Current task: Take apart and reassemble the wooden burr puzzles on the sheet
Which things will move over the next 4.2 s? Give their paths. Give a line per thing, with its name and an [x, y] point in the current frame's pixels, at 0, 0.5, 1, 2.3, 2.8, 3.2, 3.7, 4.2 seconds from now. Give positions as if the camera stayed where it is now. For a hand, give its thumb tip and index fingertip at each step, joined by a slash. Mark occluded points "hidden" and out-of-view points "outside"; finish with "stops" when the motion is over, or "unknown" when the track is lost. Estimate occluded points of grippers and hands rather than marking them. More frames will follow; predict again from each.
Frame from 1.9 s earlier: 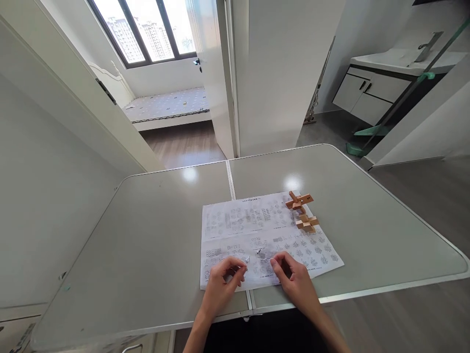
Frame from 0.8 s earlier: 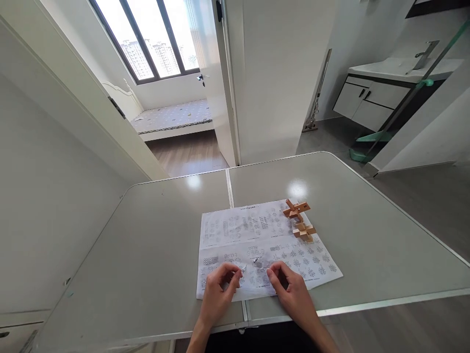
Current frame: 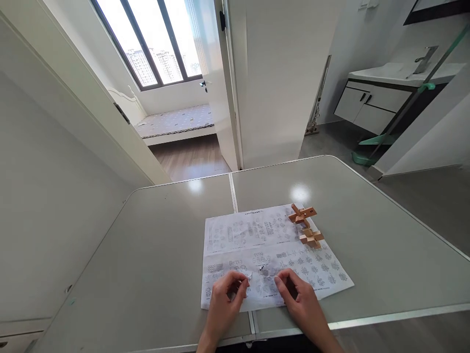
reddish wooden puzzle slat with notched slot: [303, 215] [303, 215] [303, 215] [303, 215] [303, 215] [299, 214] [290, 212] [271, 222]
reddish wooden puzzle slat with C-shaped cutout: [306, 213] [306, 213] [306, 213] [306, 213] [306, 213] [302, 214] [294, 211] [271, 217]
reddish wooden puzzle slat with plain slot: [298, 213] [298, 213] [298, 213] [298, 213] [298, 213] [293, 210] [286, 210] [271, 224]
right hand: [275, 277]/[278, 290] [273, 276]/[277, 289] [272, 275]/[275, 287] [273, 261]/[276, 272] [297, 214]/[286, 216] [296, 214]/[292, 217] [287, 214]/[282, 223] [265, 229]/[262, 236]

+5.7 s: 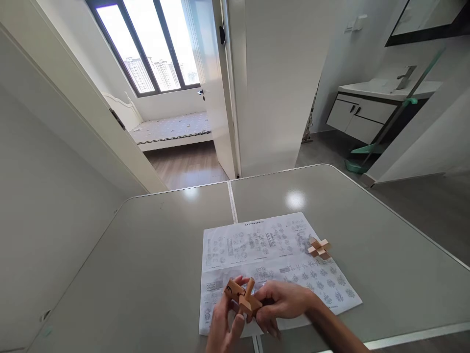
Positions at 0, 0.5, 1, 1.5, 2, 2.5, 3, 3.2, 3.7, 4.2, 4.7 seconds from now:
reddish wooden puzzle slat with notched slot: [245, 303] [247, 308] [244, 309] [243, 310] [246, 309] [252, 299] [239, 283] [228, 281] [208, 268] [210, 254] [212, 254]
reddish wooden puzzle slat with C-shaped cutout: [237, 292] [237, 293] [236, 294] [236, 296] [239, 295] [235, 297] [232, 299] [248, 310] [237, 297] [238, 295] [238, 293]
reddish wooden puzzle slat with plain slot: [249, 289] [250, 292] [249, 293] [249, 296] [251, 298] [248, 299] [245, 300] stops
left hand: [237, 312]/[242, 280] [239, 319]/[243, 282] [248, 315]/[248, 287] [248, 320]/[244, 290] [254, 325]/[244, 281] [257, 319]/[231, 267] [243, 297]/[215, 269] [228, 289]/[210, 266] [217, 273]/[195, 258] [219, 260]/[200, 245] [219, 256]/[211, 248]
right hand: [259, 321]/[255, 328] [258, 322]/[257, 326] [256, 327]/[256, 328] [251, 331]/[253, 332] [248, 324]/[266, 327] unknown

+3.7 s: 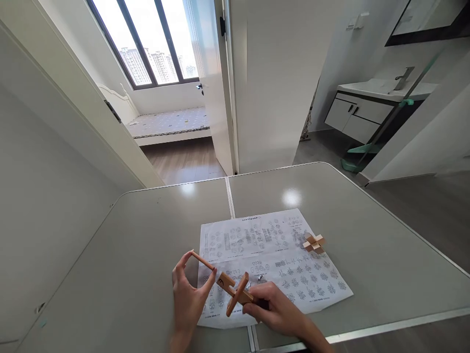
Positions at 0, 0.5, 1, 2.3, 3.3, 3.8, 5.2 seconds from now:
reddish wooden puzzle slat with notched slot: [204, 262] [206, 249] stops
reddish wooden puzzle slat with C-shaped cutout: [233, 289] [233, 288] [233, 285] [245, 291] [242, 284] [243, 285] [245, 288]
reddish wooden puzzle slat with plain slot: [237, 294] [238, 293] [239, 291] [249, 295] [255, 293] [255, 294] [259, 297]
left hand: [213, 267]/[191, 253] [215, 254]/[196, 240] [216, 250]/[207, 243] [235, 274]/[243, 288] [228, 272]/[236, 289] [229, 274]/[238, 288] [231, 276]/[240, 290]
right hand: [242, 311]/[262, 316] [242, 310]/[257, 319] [243, 307]/[252, 320] [261, 305]/[247, 282] [258, 287]/[250, 282] [257, 289]/[252, 284] [260, 297]/[255, 285]

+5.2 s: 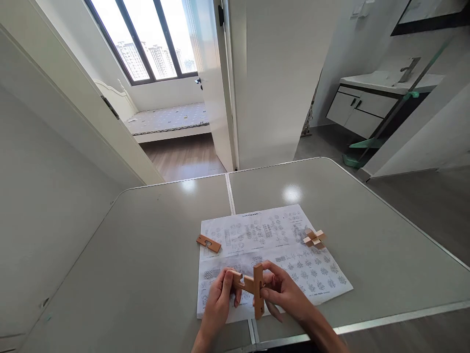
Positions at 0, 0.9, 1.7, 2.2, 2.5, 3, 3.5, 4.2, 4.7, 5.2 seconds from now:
reddish wooden puzzle slat with C-shaped cutout: [245, 282] [245, 283] [245, 281] [247, 285] [249, 285] [236, 278] [248, 307] [252, 322] [253, 327] [225, 303]
reddish wooden puzzle slat with plain slot: [258, 291] [260, 291] [260, 288] [264, 293] [266, 292] [275, 276] [259, 286] [255, 301] [255, 305] [228, 280]
left hand: [231, 271]/[240, 285] [233, 272]/[240, 288] [231, 272]/[238, 284] [235, 276]/[242, 291] [236, 277]/[242, 293] [222, 273]/[231, 285] [243, 282]/[242, 302] [248, 285]/[244, 306] [249, 286]/[242, 308] [216, 269]/[214, 290]
right hand: [260, 292]/[255, 280] [262, 288]/[256, 279] [261, 287]/[250, 275] [263, 289]/[256, 282] [265, 286]/[255, 279] [274, 267]/[267, 269] [256, 277]/[254, 281] [249, 295]/[249, 298] [247, 296]/[258, 306] [250, 283]/[247, 286]

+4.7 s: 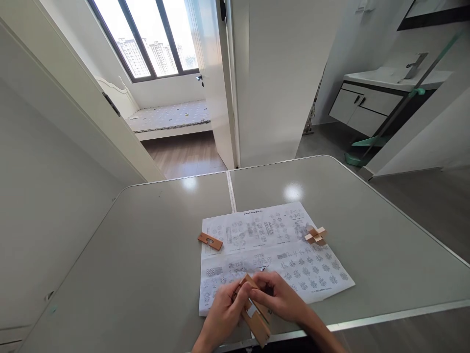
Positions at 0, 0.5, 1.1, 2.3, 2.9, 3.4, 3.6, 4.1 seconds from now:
reddish wooden puzzle slat with C-shaped cutout: [254, 322] [226, 298] [202, 266] [200, 266] [205, 254] stops
reddish wooden puzzle slat with plain slot: [257, 299] [230, 274] [205, 257] [207, 248] stops
light wooden cross burr puzzle: [316, 235] [316, 235] [316, 235] [316, 235] [316, 235] [316, 235] [315, 234] [290, 249]
left hand: [249, 282]/[243, 303] [217, 265]/[215, 286] [197, 247]/[194, 269] [203, 267]/[194, 264] [204, 262]/[201, 262] [206, 264]/[204, 264] [206, 263]/[205, 265] [210, 269]/[209, 273]
right hand: [248, 292]/[259, 301] [251, 279]/[248, 282] [249, 280]/[248, 282] [248, 281]/[249, 284] [275, 250]/[273, 251] [322, 245]/[318, 239] [321, 237]/[320, 235] [291, 254]/[285, 274]

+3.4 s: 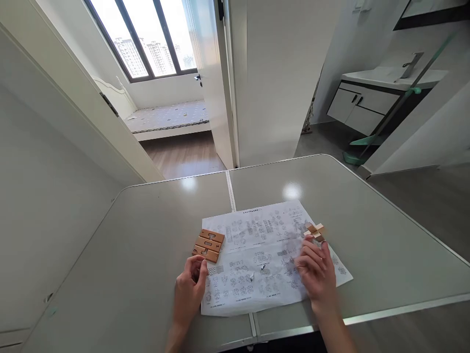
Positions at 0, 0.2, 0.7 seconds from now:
light wooden cross burr puzzle: [314, 233] [315, 232] [290, 246]
left hand: [207, 263]/[205, 263] [207, 263]/[205, 264] [210, 268]/[209, 272]
right hand: [321, 243]/[317, 237] [320, 235]/[320, 233] [291, 252]/[285, 272]

